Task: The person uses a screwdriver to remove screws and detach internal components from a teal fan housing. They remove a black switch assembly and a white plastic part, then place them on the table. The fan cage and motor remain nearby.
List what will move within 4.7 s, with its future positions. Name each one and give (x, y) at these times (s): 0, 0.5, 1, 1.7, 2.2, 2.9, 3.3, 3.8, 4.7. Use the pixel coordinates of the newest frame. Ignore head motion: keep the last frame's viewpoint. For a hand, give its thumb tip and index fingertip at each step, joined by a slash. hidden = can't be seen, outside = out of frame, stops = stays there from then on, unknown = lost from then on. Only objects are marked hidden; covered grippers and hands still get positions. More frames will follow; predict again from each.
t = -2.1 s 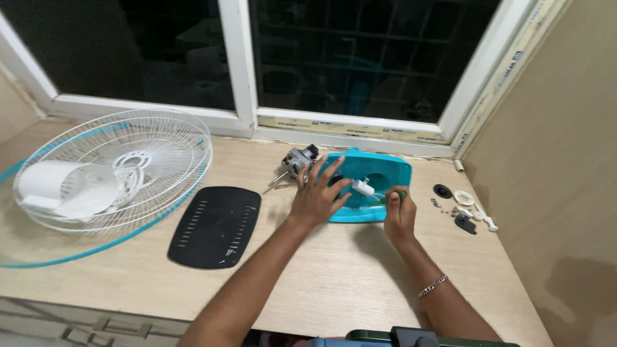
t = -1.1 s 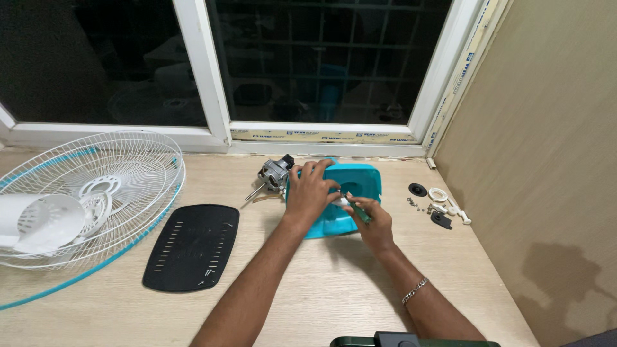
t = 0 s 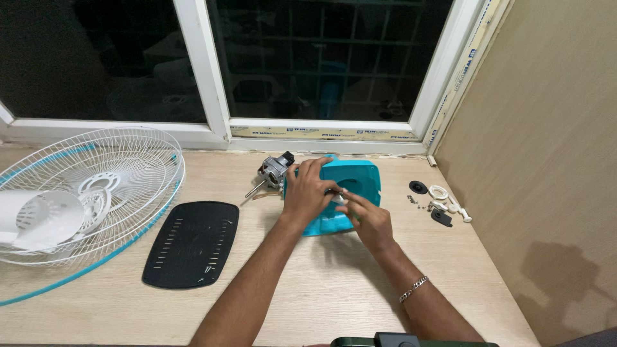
right hand: (339, 208)/(348, 203) (344, 208)/(346, 202) (341, 212)/(338, 201) (345, 208)/(339, 201) (344, 208)/(341, 203) (333, 218)/(337, 214) (338, 222)/(339, 215) (338, 217)/(336, 214) (347, 206)/(350, 199)

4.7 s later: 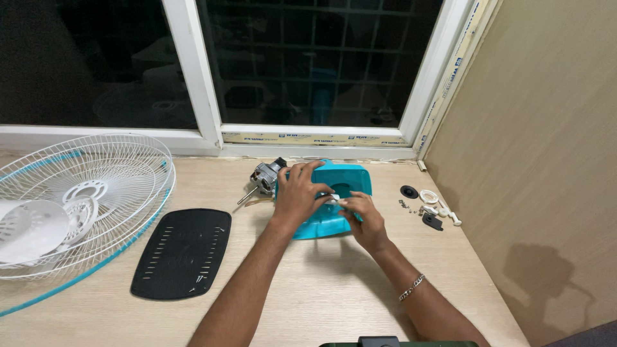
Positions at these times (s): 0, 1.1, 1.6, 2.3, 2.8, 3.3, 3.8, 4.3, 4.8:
green-handled screwdriver: (345, 207) (306, 210) (280, 220) (222, 235) (234, 227) (282, 202) (349, 188) (355, 196) (343, 212)
small metal screw: hidden hidden hidden (211, 236) (218, 236) (223, 236) (229, 237) stops
left hand: (330, 203)/(328, 195) (286, 218)/(289, 202) (229, 218)/(220, 199) (209, 253)/(210, 236) (212, 250)/(218, 242) (227, 232)/(227, 212) (308, 214)/(305, 186) (306, 226)/(305, 181) (318, 221)/(310, 179)
right hand: (341, 211)/(344, 205) (290, 213)/(285, 208) (262, 226)/(261, 226) (232, 239)/(223, 235) (224, 233)/(221, 227) (273, 207)/(266, 207) (359, 179)/(348, 187) (353, 196)/(348, 196) (339, 216)/(339, 209)

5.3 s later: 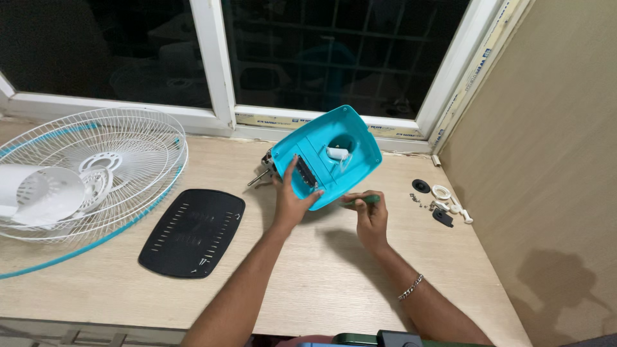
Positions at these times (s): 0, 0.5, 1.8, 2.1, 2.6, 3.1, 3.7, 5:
green-handled screwdriver: (366, 200) (361, 197) (361, 189) (362, 190) (343, 195) (340, 191) (341, 189) (334, 217)
left hand: (323, 194)/(294, 156) (313, 180)/(283, 164) (322, 188)/(307, 174) (323, 189)/(309, 175) (323, 188)/(305, 172) (318, 189)/(300, 173) (318, 187)/(301, 173) (309, 183)/(309, 177)
right hand: (360, 200)/(360, 197) (354, 197)/(354, 193) (358, 188)/(358, 185) (358, 189)/(359, 186) (332, 197)/(335, 188) (336, 196)/(340, 184) (341, 192)/(342, 178) (334, 205)/(323, 213)

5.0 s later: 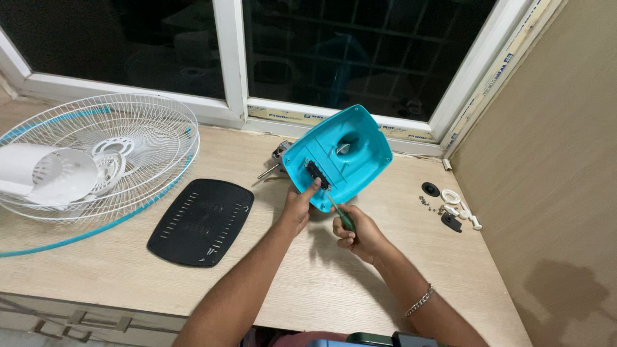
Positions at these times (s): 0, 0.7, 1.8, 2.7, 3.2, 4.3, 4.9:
green-handled screwdriver: (342, 216) (344, 220) (343, 219) (340, 199) (343, 199) (344, 218) (344, 217)
left hand: (318, 180)/(318, 174) (323, 183)/(319, 174) (325, 184)/(318, 173) (329, 190)/(321, 175) (325, 187)/(320, 174) stops
right hand: (343, 204)/(331, 212) (344, 208)/(333, 213) (343, 209)/(331, 211) (349, 206)/(349, 208) (345, 200)/(339, 205) (342, 201)/(332, 209) (341, 202)/(334, 210)

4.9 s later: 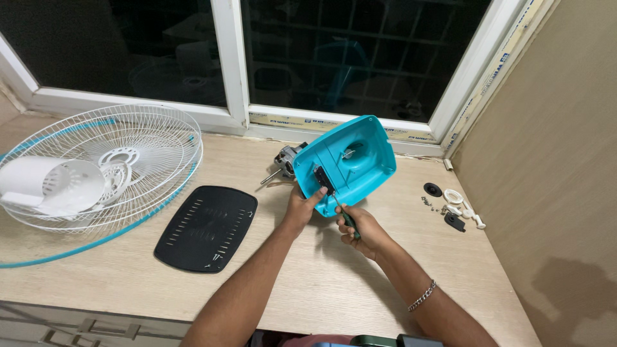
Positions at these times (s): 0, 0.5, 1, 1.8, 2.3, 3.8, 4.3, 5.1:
teal fan base housing: (344, 165) (345, 170) (349, 164) (335, 159) (338, 163) (346, 177) (350, 169) (361, 180)
green-handled screwdriver: (347, 219) (350, 221) (346, 209) (331, 197) (343, 217) (340, 224) (346, 223) (347, 223)
left hand: (325, 188)/(321, 176) (317, 185)/(318, 173) (319, 194)/(319, 176) (311, 190)/(311, 177) (312, 195)/(310, 176) (327, 189)/(312, 172) (329, 198)/(314, 169) (333, 200)/(326, 179)
right hand: (344, 204)/(338, 212) (340, 206)/(337, 210) (342, 201)/(344, 208) (335, 204)/(340, 206) (335, 201)/(334, 208) (335, 208)/(320, 212) (346, 204)/(335, 210) (345, 207)/(333, 213)

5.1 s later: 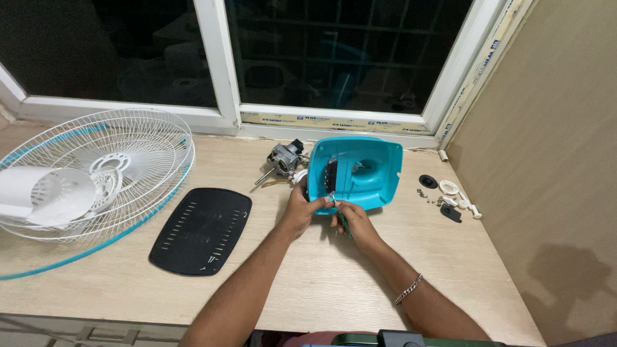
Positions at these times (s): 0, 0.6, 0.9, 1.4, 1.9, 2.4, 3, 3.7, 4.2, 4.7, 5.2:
teal fan base housing: (355, 174) (352, 183) (348, 180) (330, 159) (332, 159) (335, 160) (338, 157) (341, 158) (342, 158) (330, 156) (328, 156)
left hand: (327, 197)/(320, 176) (330, 189)/(318, 180) (328, 192)/(320, 185) (317, 181)/(310, 174) (319, 181)/(310, 173) (322, 183)/(311, 174) (325, 186)/(313, 175) (328, 188)/(316, 178) (328, 190)/(315, 179) (317, 183)/(306, 172) (317, 181)/(306, 171)

